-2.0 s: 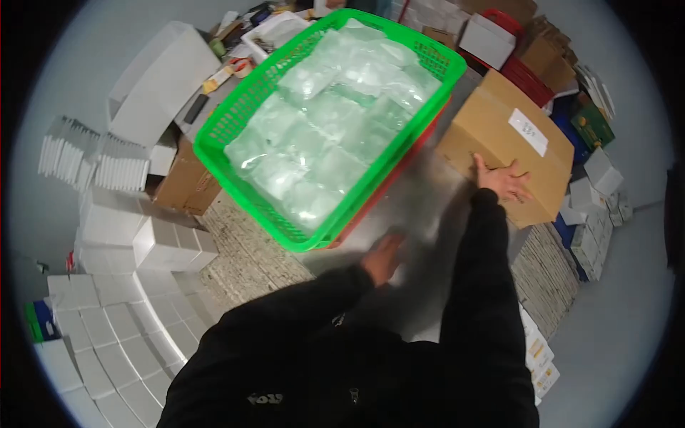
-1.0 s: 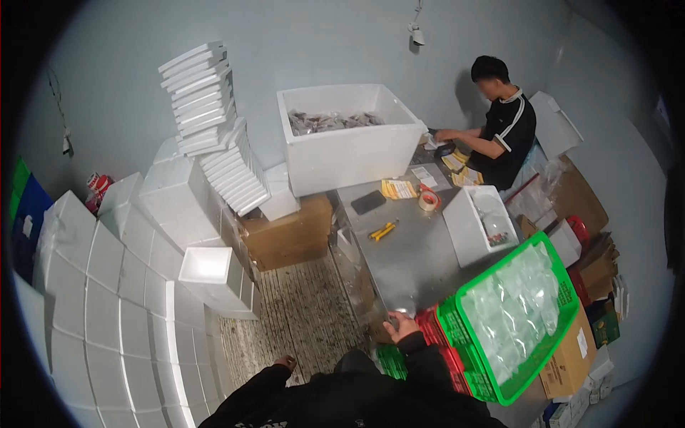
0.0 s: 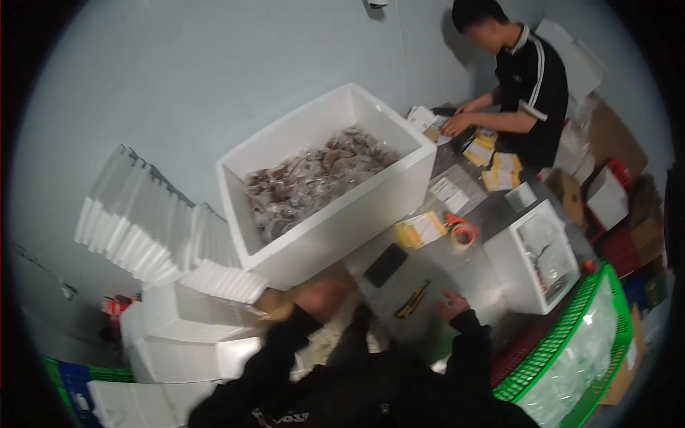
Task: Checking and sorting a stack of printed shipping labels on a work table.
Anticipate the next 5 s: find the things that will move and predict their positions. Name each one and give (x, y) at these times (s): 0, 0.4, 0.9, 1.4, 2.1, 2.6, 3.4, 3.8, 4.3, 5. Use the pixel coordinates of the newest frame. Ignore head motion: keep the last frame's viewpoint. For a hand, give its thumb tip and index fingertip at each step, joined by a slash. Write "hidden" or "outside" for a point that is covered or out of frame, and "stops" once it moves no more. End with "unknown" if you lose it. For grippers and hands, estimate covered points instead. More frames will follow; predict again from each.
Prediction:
left hand: (345, 299)/(348, 290) (366, 269)/(373, 254) (372, 256)/(380, 239) (307, 218)/(297, 199) (309, 212)/(296, 200) (310, 212)/(298, 202) (311, 212)/(299, 208) (311, 212)/(299, 207) (436, 238)/(435, 249) (432, 255)/(432, 258)
right hand: (437, 303)/(444, 290) (538, 341)/(549, 333) (535, 388)/(542, 387) (525, 339)/(529, 333) (512, 345)/(518, 337) (510, 348)/(518, 338) stops

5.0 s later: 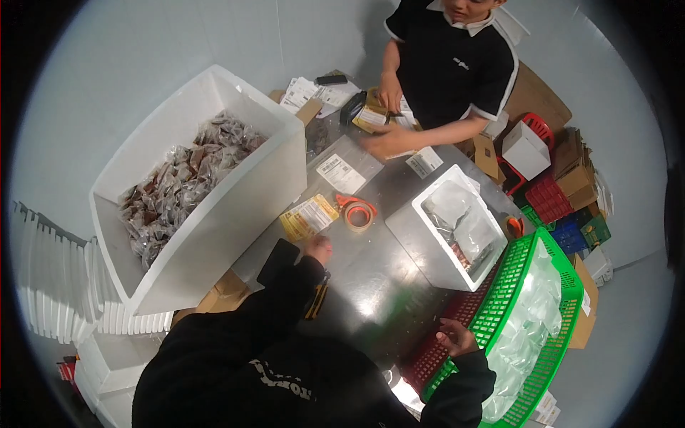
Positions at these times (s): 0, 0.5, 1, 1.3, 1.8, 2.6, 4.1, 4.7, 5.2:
small stack of white shipping labels: (340, 174) (340, 174) (340, 174) (340, 174) (347, 178) (359, 158) (340, 277) (327, 267) (327, 267)
left hand: (326, 240)/(327, 243) (348, 319)/(347, 318) (350, 310)/(350, 308) (355, 237)/(354, 235) (337, 185)/(322, 157) (355, 172)/(349, 162) (324, 279)/(327, 267) (290, 291)/(294, 278) (285, 276)/(289, 270)
right hand: (438, 336)/(444, 321) (445, 337)/(449, 323) (446, 337)/(450, 323) (446, 340)/(450, 327) (446, 340)/(450, 324) (445, 337)/(451, 322) (364, 313)/(375, 300) (317, 102)/(326, 97) (306, 95)/(314, 88)

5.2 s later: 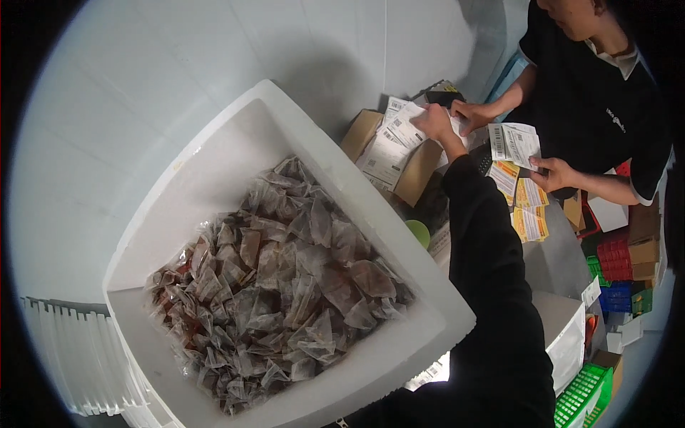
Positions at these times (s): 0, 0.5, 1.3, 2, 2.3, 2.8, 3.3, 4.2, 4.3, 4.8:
white J&T shipping labels: (407, 122) (535, 290) outside outside outside outside outside outside outside (510, 312)
white shipping label with barcode: hidden (572, 293) outside outside outside outside outside outside outside (532, 301)
left hand: (363, 359)/(367, 350) (391, 390)/(396, 376) outside outside/(397, 427) outside outside outside outside outside (473, 286)/(500, 226)
right hand: (413, 121)/(423, 110) (542, 299)/(546, 278) outside outside outside outside outside outside outside (527, 306)/(532, 295)

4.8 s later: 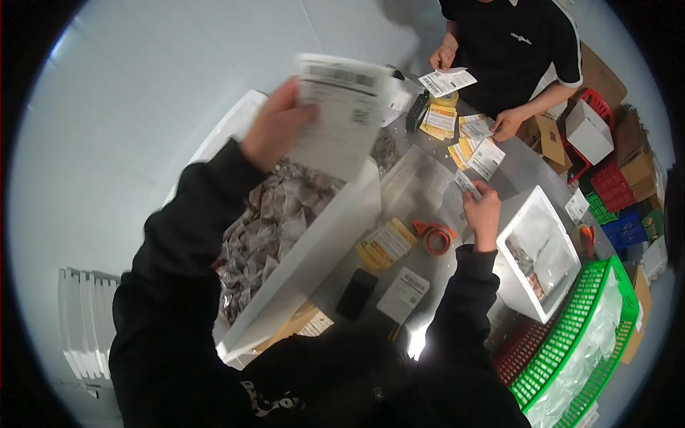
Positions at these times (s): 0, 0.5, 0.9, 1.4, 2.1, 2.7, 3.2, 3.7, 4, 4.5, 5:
white J&T shipping labels: (337, 116) (366, 100) (352, 103) (356, 92) (347, 59) (337, 62) (339, 44) (515, 188) (541, 394) outside (426, 231)
white shipping label with barcode: (468, 186) (450, 203) (444, 188) stops
thick stack of shipping labels: hidden (356, 115) (356, 115) (356, 115) (342, 116) (342, 124) (410, 71) (533, 349) outside outside outside
left hand: (323, 115)/(333, 95) (383, 122)/(378, 120) (348, 103)/(345, 101) (350, 90)/(347, 83) (345, 59)/(346, 51) (338, 60)/(334, 54) (336, 47)/(331, 42) (499, 147)/(509, 128) (547, 353)/(565, 316) (539, 400)/(561, 366) (412, 212)/(413, 201)
right hand: (468, 194)/(472, 186) (465, 200)/(476, 189) (464, 180)/(469, 176) (460, 184)/(464, 178) (357, 118)/(356, 110) (355, 131)/(360, 113) (430, 95)/(442, 85) (524, 348)/(512, 325) (522, 418)/(518, 396) outside outside

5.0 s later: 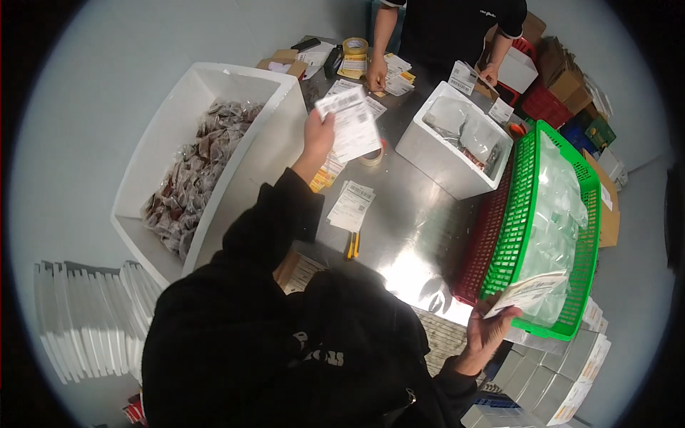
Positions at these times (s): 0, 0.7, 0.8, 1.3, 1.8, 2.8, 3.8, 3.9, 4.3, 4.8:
white J&T shipping labels: (349, 124) (333, 157) stops
thick stack of shipping labels: (524, 293) (445, 218) (432, 214) (414, 243) (406, 243) (426, 222) (428, 246) (427, 246) (415, 259) (432, 256)
white shipping label with barcode: hidden hidden hidden (419, 225) (376, 165) (434, 216) stops
white shipping label with barcode: hidden hidden hidden hidden hidden (419, 220) (391, 190) (382, 186) (400, 217) (359, 147)
left hand: (335, 115)/(334, 109) (402, 195)/(408, 177) (419, 204)/(424, 185) (410, 217)/(413, 195) (363, 164)/(369, 157) (413, 208)/(420, 204) (394, 186)/(395, 192) (388, 175)/(392, 181) (401, 202)/(407, 208) (355, 145)/(350, 140)
right hand: (520, 312)/(512, 292) (443, 227)/(439, 221) (438, 226)/(431, 212) (431, 246)/(424, 232) (432, 245)/(422, 238) (455, 236)/(449, 227) (454, 238)/(446, 232) (455, 239)/(446, 231) (437, 240)/(428, 233) (457, 250)/(449, 244)

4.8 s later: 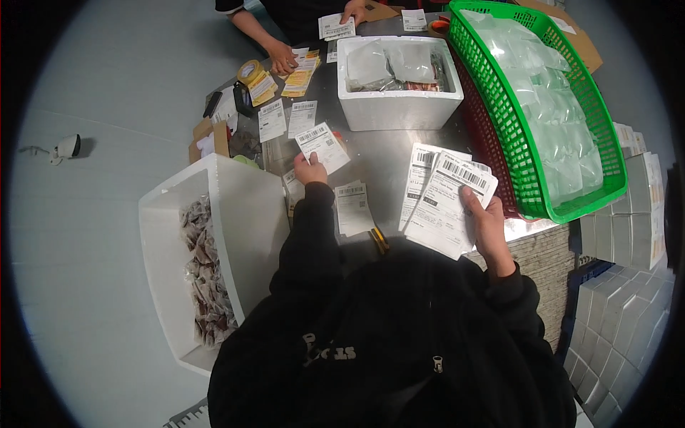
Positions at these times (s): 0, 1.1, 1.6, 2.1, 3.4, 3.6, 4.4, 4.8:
thick stack of shipping labels: (451, 203) (444, 207) (445, 210) (449, 203) (430, 199) (424, 193) (425, 196) (434, 196)
white shipping label with barcode: (322, 149) (342, 148) (332, 148) stops
white shipping label with barcode: hidden hidden (427, 199) (332, 147) stops
white shipping label with barcode: hidden hidden hidden (451, 204) (402, 182) (350, 153) (325, 144) (321, 148)
white SPX shipping labels: hidden hidden hidden hidden hidden (424, 193) (423, 196) (394, 184)
left hand: (314, 154)/(307, 153) (335, 161)/(336, 150) (412, 200)/(413, 200) (323, 152)/(328, 151) (381, 174)/(373, 163) (335, 151)/(331, 148) (315, 142)/(310, 145) (389, 184)/(391, 179)
right hand: (466, 190)/(455, 187) (455, 196)/(445, 191) (452, 196)/(445, 192) (460, 192)/(453, 187) (425, 178)/(422, 174) (428, 177)/(425, 173) (449, 179)/(435, 182) (453, 182)/(436, 191)

